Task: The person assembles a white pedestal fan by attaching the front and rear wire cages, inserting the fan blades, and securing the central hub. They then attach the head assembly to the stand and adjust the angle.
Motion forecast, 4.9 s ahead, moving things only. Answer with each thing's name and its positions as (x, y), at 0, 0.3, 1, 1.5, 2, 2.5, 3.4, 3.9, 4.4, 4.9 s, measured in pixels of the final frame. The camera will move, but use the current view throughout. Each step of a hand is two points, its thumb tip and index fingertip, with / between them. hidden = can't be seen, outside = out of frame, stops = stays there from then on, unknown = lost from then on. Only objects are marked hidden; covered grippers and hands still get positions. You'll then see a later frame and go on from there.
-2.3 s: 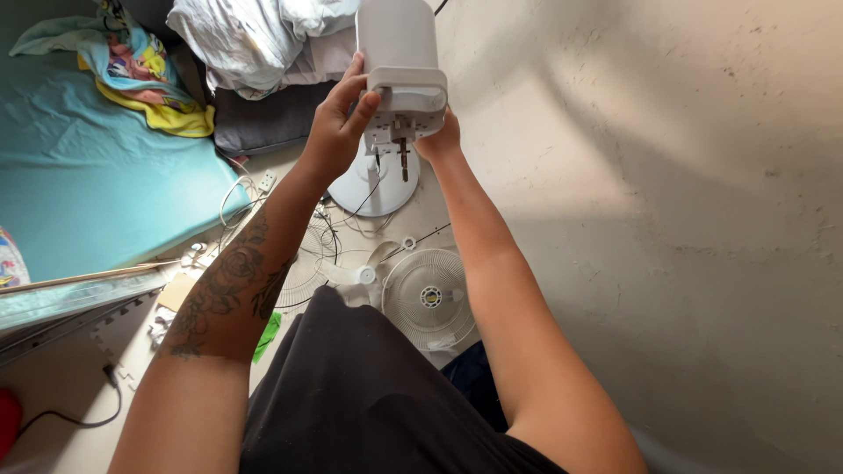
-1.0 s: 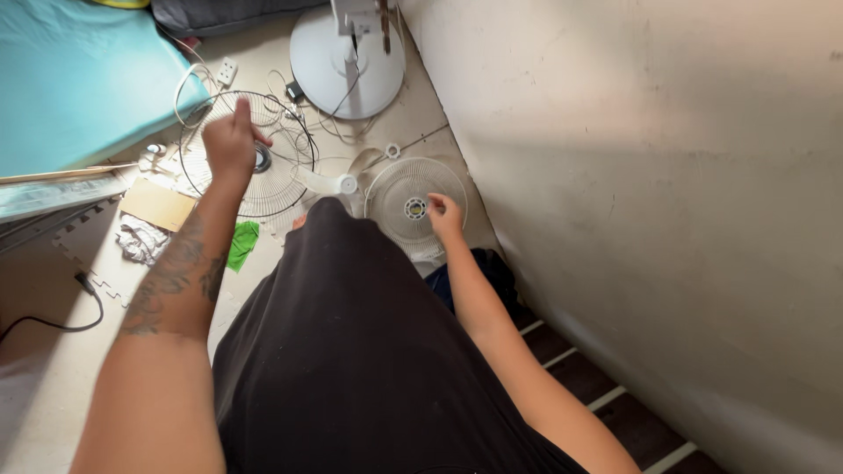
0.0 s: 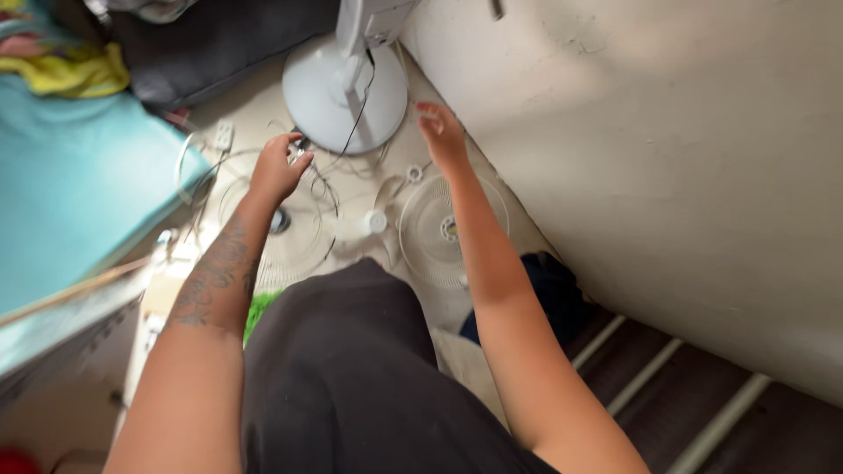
white pedestal fan stand with motor: (349, 68) (349, 68) (338, 90) (347, 97) (356, 107) (355, 101) (343, 88) (355, 91) (354, 84) (362, 87)
left hand: (311, 155)/(299, 137) (323, 107)/(319, 97) (359, 67)/(342, 62) (357, 67)/(349, 74) (347, 54)/(345, 59) (333, 73)/(317, 51) (351, 130)/(365, 115) (341, 115)/(356, 103) (341, 119)/(358, 104) (349, 122)/(364, 108)
right hand: (421, 122)/(420, 108) (403, 150)/(401, 141) (389, 176)/(385, 170) (398, 179)/(396, 174) (393, 170)/(411, 163) (390, 144)/(401, 143) (375, 106)/(382, 102) (383, 89)/(384, 87) (356, 98)/(360, 89) (358, 88)/(365, 81)

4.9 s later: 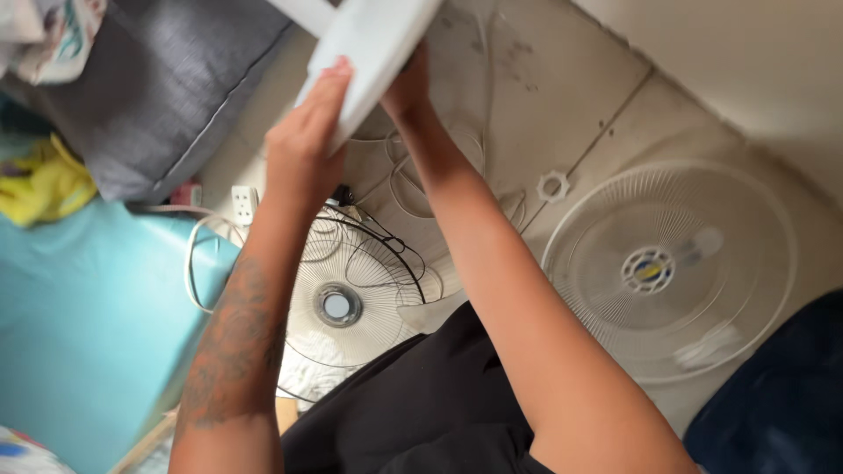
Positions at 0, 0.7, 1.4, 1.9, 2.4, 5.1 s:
white pedestal fan stand with motor: (349, 37) (348, 48) (346, 45) (345, 45) (328, 37) (330, 97)
left hand: (331, 117)/(343, 65) (347, 129)/(352, 78) (339, 133)/(348, 81) (338, 142)/(353, 93) (312, 147)/(333, 96) unknown
right hand: (360, 55)/(366, 38) (361, 71)/(360, 56) (350, 73)/(357, 51) (348, 56)/(344, 46) (441, 26)/(421, 24) (424, 126)/(443, 142)

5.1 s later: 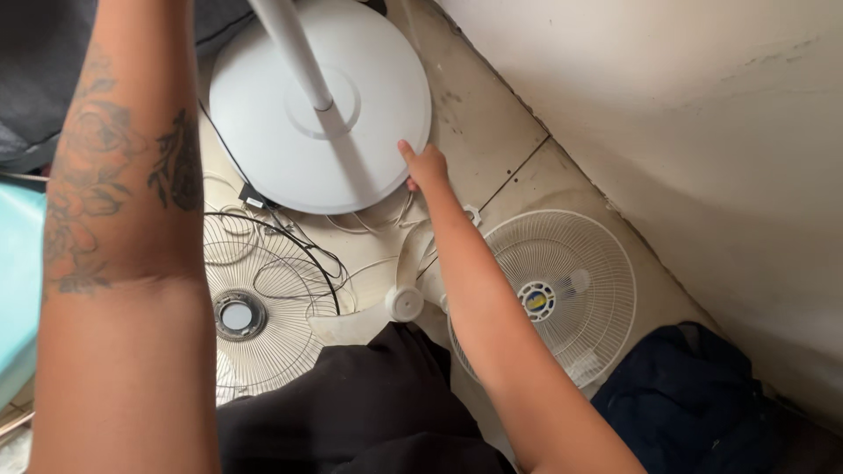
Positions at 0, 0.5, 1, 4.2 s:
white pedestal fan stand with motor: (321, 100) (336, 105) (318, 92) (358, 115)
right hand: (400, 142)/(412, 161) (410, 146)/(438, 146) (380, 112)/(396, 92) (423, 107)/(424, 109)

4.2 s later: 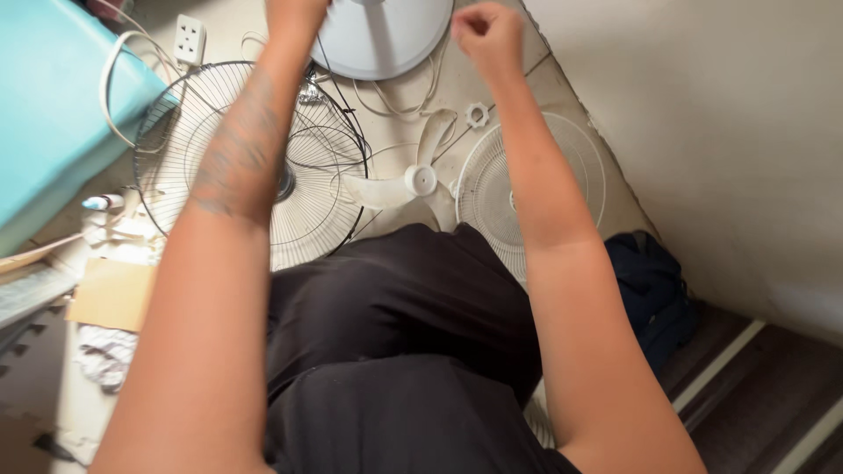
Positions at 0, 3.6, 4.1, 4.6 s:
right hand: (452, 22)/(453, 25) (544, 96)/(546, 82) (516, 163)/(520, 152) (504, 249)/(479, 264)

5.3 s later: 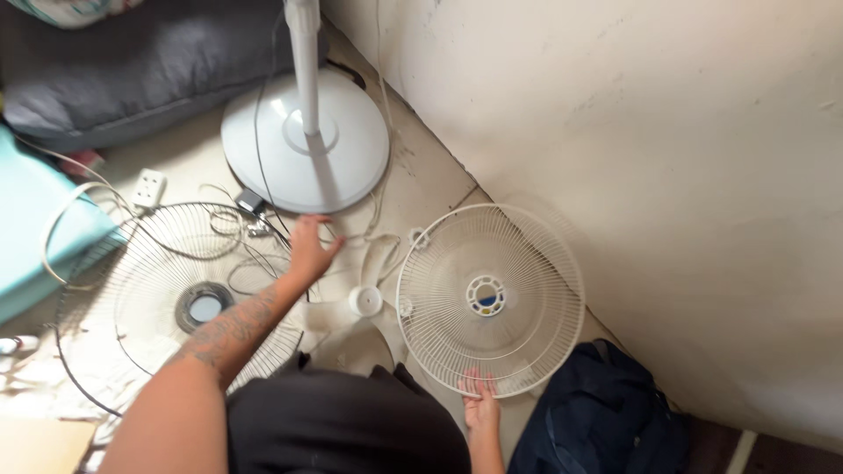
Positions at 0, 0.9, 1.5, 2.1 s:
right hand: (479, 376)/(491, 364) outside/(790, 193) unknown

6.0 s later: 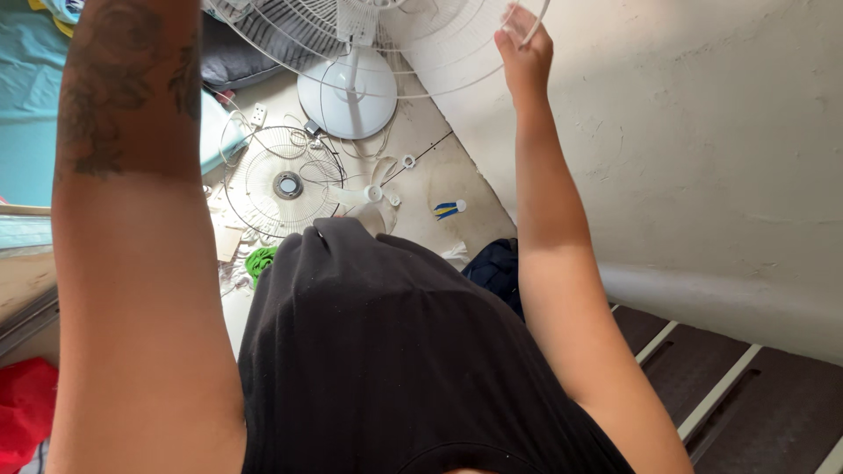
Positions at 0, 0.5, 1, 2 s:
white wire fan cage: (382, 11) (380, 6) (378, 0) outside

